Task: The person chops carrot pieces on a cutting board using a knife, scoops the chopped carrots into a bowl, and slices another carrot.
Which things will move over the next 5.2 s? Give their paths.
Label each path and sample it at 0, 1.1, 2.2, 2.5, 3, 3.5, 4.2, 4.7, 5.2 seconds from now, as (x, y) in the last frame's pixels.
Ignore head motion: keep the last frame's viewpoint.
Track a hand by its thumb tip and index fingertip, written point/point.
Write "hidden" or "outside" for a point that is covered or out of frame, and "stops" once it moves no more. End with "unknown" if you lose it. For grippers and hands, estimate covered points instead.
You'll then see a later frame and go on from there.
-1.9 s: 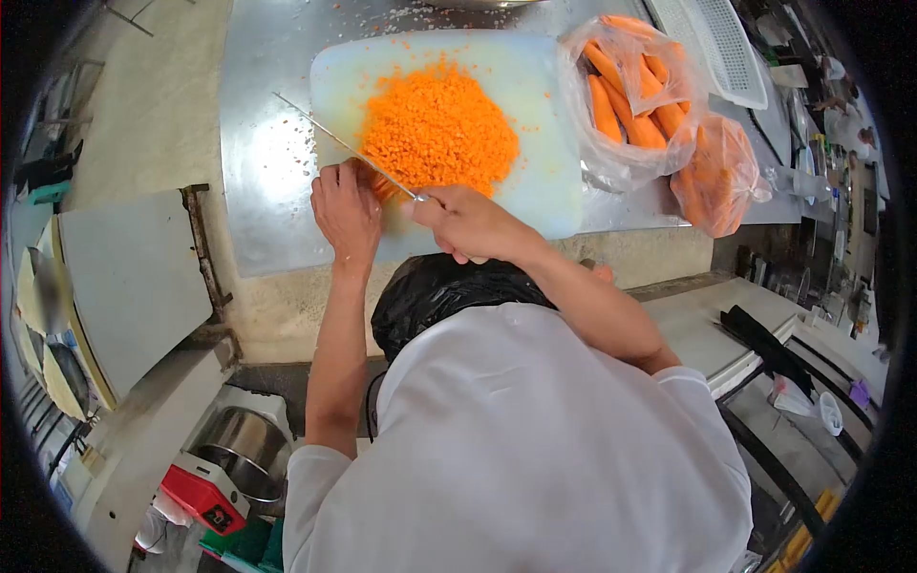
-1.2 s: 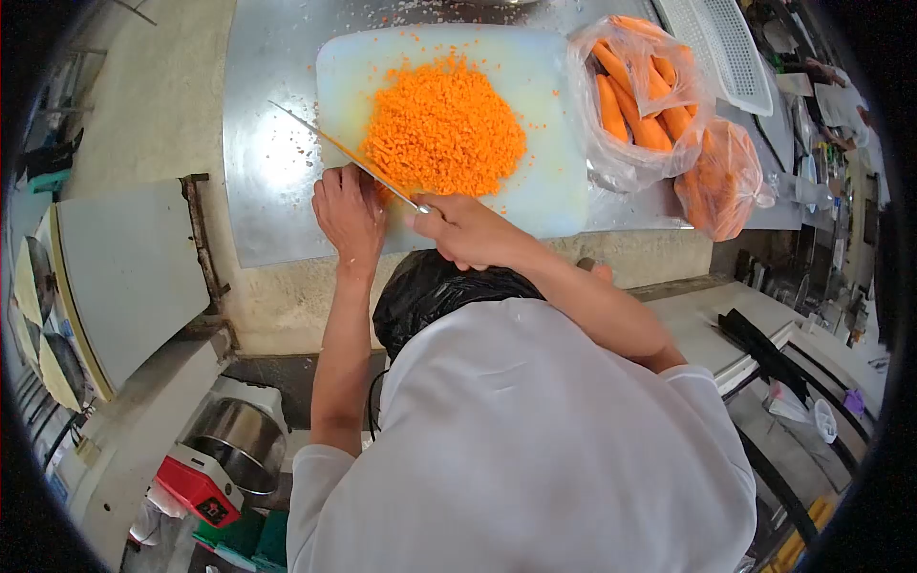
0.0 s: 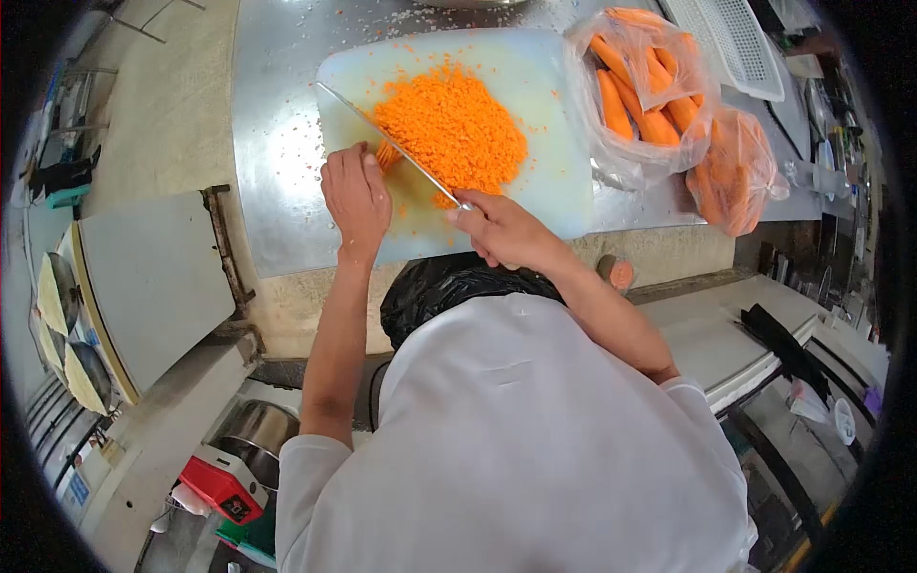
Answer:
cleaver with wooden handle: (405, 155) (382, 142) (362, 163) (359, 165) (356, 171) (356, 175) (343, 186) (341, 197) (338, 200)
bunch of carrot sticks: (385, 155) (390, 164) (385, 192) (382, 191) (379, 195) (374, 195) (369, 211) (368, 216) (366, 220)
left hand: (378, 160)/(369, 140) (384, 171)/(378, 155) (378, 190)/(375, 172) (376, 193)/(373, 174) (373, 202)/(371, 180) (358, 204)/(358, 191) (367, 218)/(363, 203) (362, 227)/(362, 211) (359, 231)/(360, 219)
right hand: (452, 211)/(454, 208) (419, 200)/(426, 208) (404, 217)/(413, 209) (405, 216)/(415, 211) (402, 220)/(409, 207) (399, 221)/(410, 229) (394, 237)/(404, 228) (391, 243)/(404, 228) (386, 249)/(396, 234)

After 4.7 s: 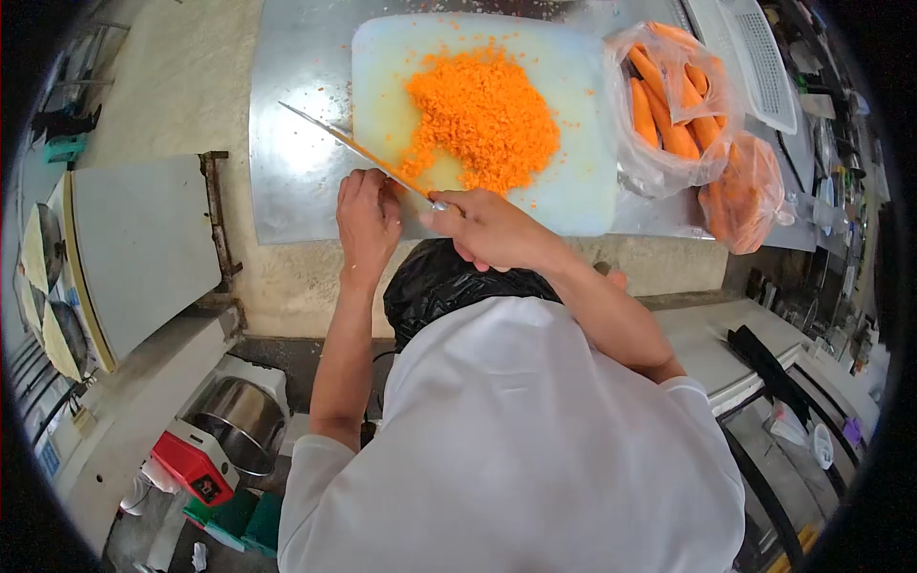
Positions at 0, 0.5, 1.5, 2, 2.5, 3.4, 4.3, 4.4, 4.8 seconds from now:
cleaver with wooden handle: (371, 160) (367, 165) (359, 172) (423, 112) (411, 131) (405, 136) (428, 116) (432, 117) (457, 112)
bunch of carrot sticks: (393, 188) (389, 191) (382, 204) (415, 141) (411, 156) (409, 172) hidden hidden hidden
left hand: (384, 198)/(387, 181) (381, 202)/(383, 190) (381, 208)/(379, 199) (402, 154)/(405, 137) (399, 154)/(402, 145) (380, 168)/(380, 157) (374, 131)/(368, 122) (377, 128)/(371, 119) (379, 115)/(368, 102)
right hand: (424, 215)/(432, 203) (417, 220)/(421, 209) (413, 228)/(413, 215) (463, 175)/(469, 189) (454, 194)/(451, 196) (450, 203)/(454, 186) (462, 192)/(459, 207) (463, 191)/(462, 209) (497, 201)/(485, 185)

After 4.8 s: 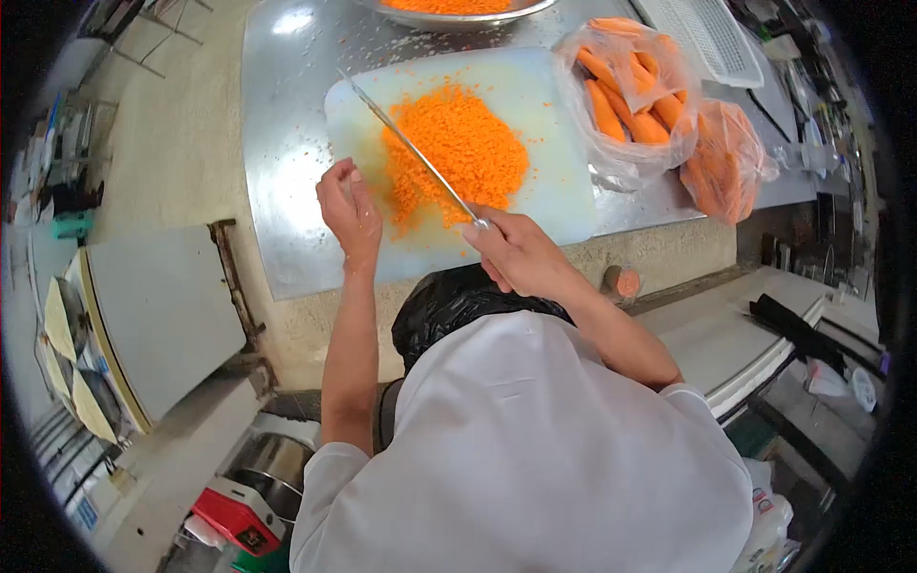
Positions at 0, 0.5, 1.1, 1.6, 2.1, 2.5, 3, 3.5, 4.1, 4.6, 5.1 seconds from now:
cleaver with wooden handle: (420, 156) (532, 120) (477, 144) (476, 159) (557, 139) (523, 111) (478, 148) (508, 125) (521, 148) (460, 188) (541, 164)
pile of diced carrot: (454, 150) (475, 168) (471, 160) (467, 161) (450, 162) (469, 173) (465, 167) (451, 165) (425, 155) (498, 173) (476, 176)
left hand: (357, 171)/(347, 160) (479, 116)/(482, 110) (434, 155)/(404, 134) (400, 187)/(375, 169) (401, 116)/(381, 100) (484, 117)/(482, 115) (407, 173)/(390, 148) (550, 168)/(532, 111) (489, 166)/(457, 112) (343, 155)/(424, 128) (448, 161)/(431, 122)
right hand: (467, 229)/(460, 216) (559, 192)/(564, 177) (517, 196)/(523, 221) (513, 214)/(506, 225) (603, 214)/(582, 194) (559, 180)/(555, 155) (515, 217)/(511, 231) (568, 214)/(543, 235) (575, 247)/(546, 240) (521, 263)/(505, 269) (532, 254)/(546, 235)

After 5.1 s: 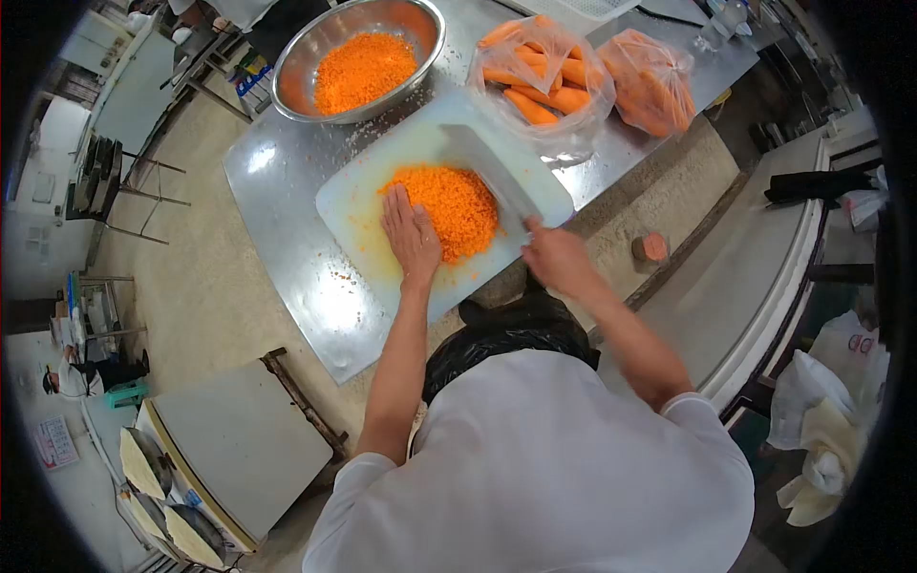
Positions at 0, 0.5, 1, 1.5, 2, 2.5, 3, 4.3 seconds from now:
cleaver with wooden handle: (494, 175) (534, 185) (486, 204) (474, 84) (527, 169) (427, 197) (532, 176) (445, 120)
pile of diced carrot: (449, 209) (441, 208) (437, 195) (411, 49) (422, 213) (428, 232) (438, 216) (429, 194)
left hand: (424, 209)/(399, 186) (489, 237)/(457, 191) (491, 206)/(460, 182) (451, 49)/(411, 24) (366, 161)/(354, 152) (371, 216)/(367, 199) (480, 265)/(444, 213) (337, 68)/(320, 60)
right hand: (525, 249)/(529, 228) (572, 242)/(563, 239) (509, 281)/(506, 277) (492, 131)/(482, 136) (588, 232)/(579, 213) (501, 238)/(487, 220) (577, 218)/(574, 223) (486, 186)/(491, 189)

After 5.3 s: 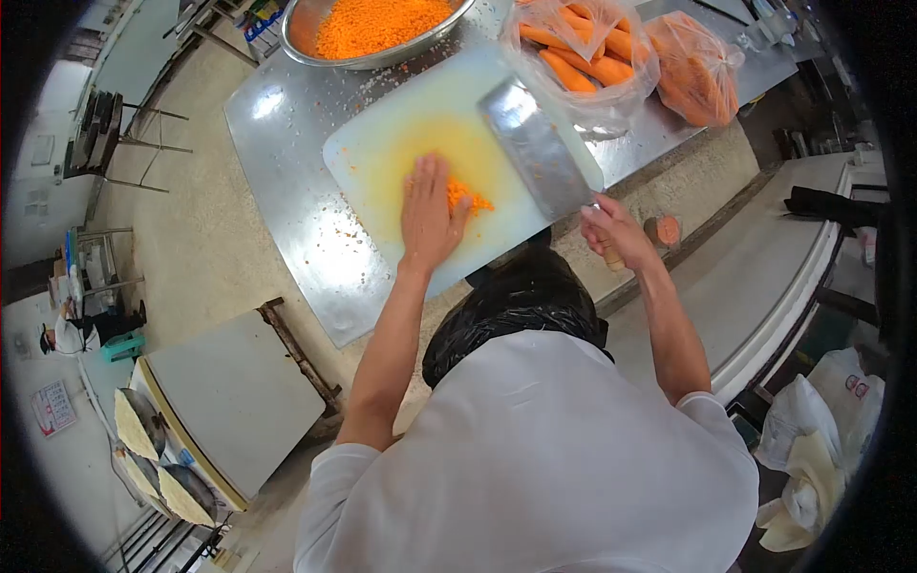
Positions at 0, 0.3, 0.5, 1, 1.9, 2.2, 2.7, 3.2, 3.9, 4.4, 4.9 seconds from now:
cleaver with wooden handle: (539, 150) (538, 147) (523, 164) (494, 129) (493, 105) (402, 121) (520, 146) (465, 164) (527, 126) (533, 138) (528, 128)
pile of diced carrot: (458, 196) (469, 191) (466, 193) (353, 46) (379, 27) stops
left hand: (465, 195)/(436, 158) (500, 198)/(444, 165) (497, 190)/(442, 164) (399, 7)/outside (446, 196)/(390, 186) (459, 258)/(389, 245) (423, 198)/(377, 177) (398, 46)/(345, 18) outside (551, 8)/(546, 5) (541, 5)/(539, 2)
right hand: (582, 217)/(575, 216) (574, 214)/(569, 215) (567, 224)/(559, 223) (550, 196)/(545, 200) (540, 166)/(539, 149) (477, 152)/(458, 130) (567, 209)/(558, 207) (519, 236)/(522, 237) (570, 180)/(568, 187) (566, 172)/(562, 180) (568, 172)/(559, 178)

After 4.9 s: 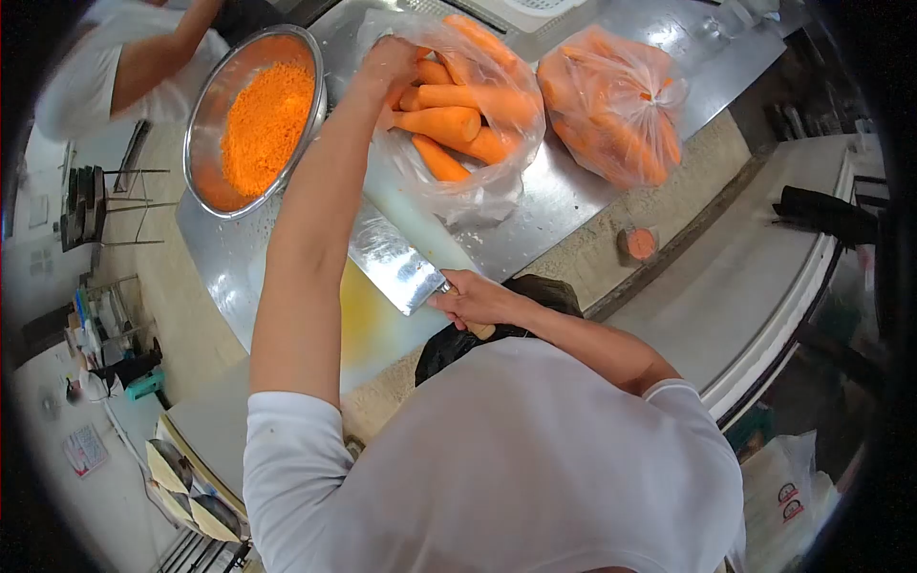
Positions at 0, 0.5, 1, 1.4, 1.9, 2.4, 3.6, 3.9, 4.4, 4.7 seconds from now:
cleaver with wooden handle: (388, 258) (396, 265) (346, 288) (347, 290) (343, 302) (325, 286) (320, 289) (336, 300) (327, 275) (353, 276)
whole peeled carrot: (400, 89) (366, 171) (338, 295) (350, 300) (353, 301) (353, 301) (354, 300) (355, 302) (359, 310) (353, 319)
open clear plastic bag of carrots: (458, 115) (452, 141) stops
left hand: (414, 67)/(416, 60) (378, 162)/(351, 134) (320, 292)/(312, 282) (326, 298)/(322, 288) (333, 299)/(324, 285) (329, 297)/(324, 282) (335, 297)/(328, 285) (334, 296)/(328, 282) (332, 289)/(329, 282) (341, 283)/(329, 269)
right hand: (429, 302)/(428, 299) (436, 297)/(440, 297) (396, 333)/(399, 311) (394, 332)/(410, 317) (392, 353)/(410, 332) (360, 325)/(380, 315) (349, 325)/(371, 319) (374, 346)/(394, 336) (367, 306)/(386, 319) (387, 316)/(406, 301)

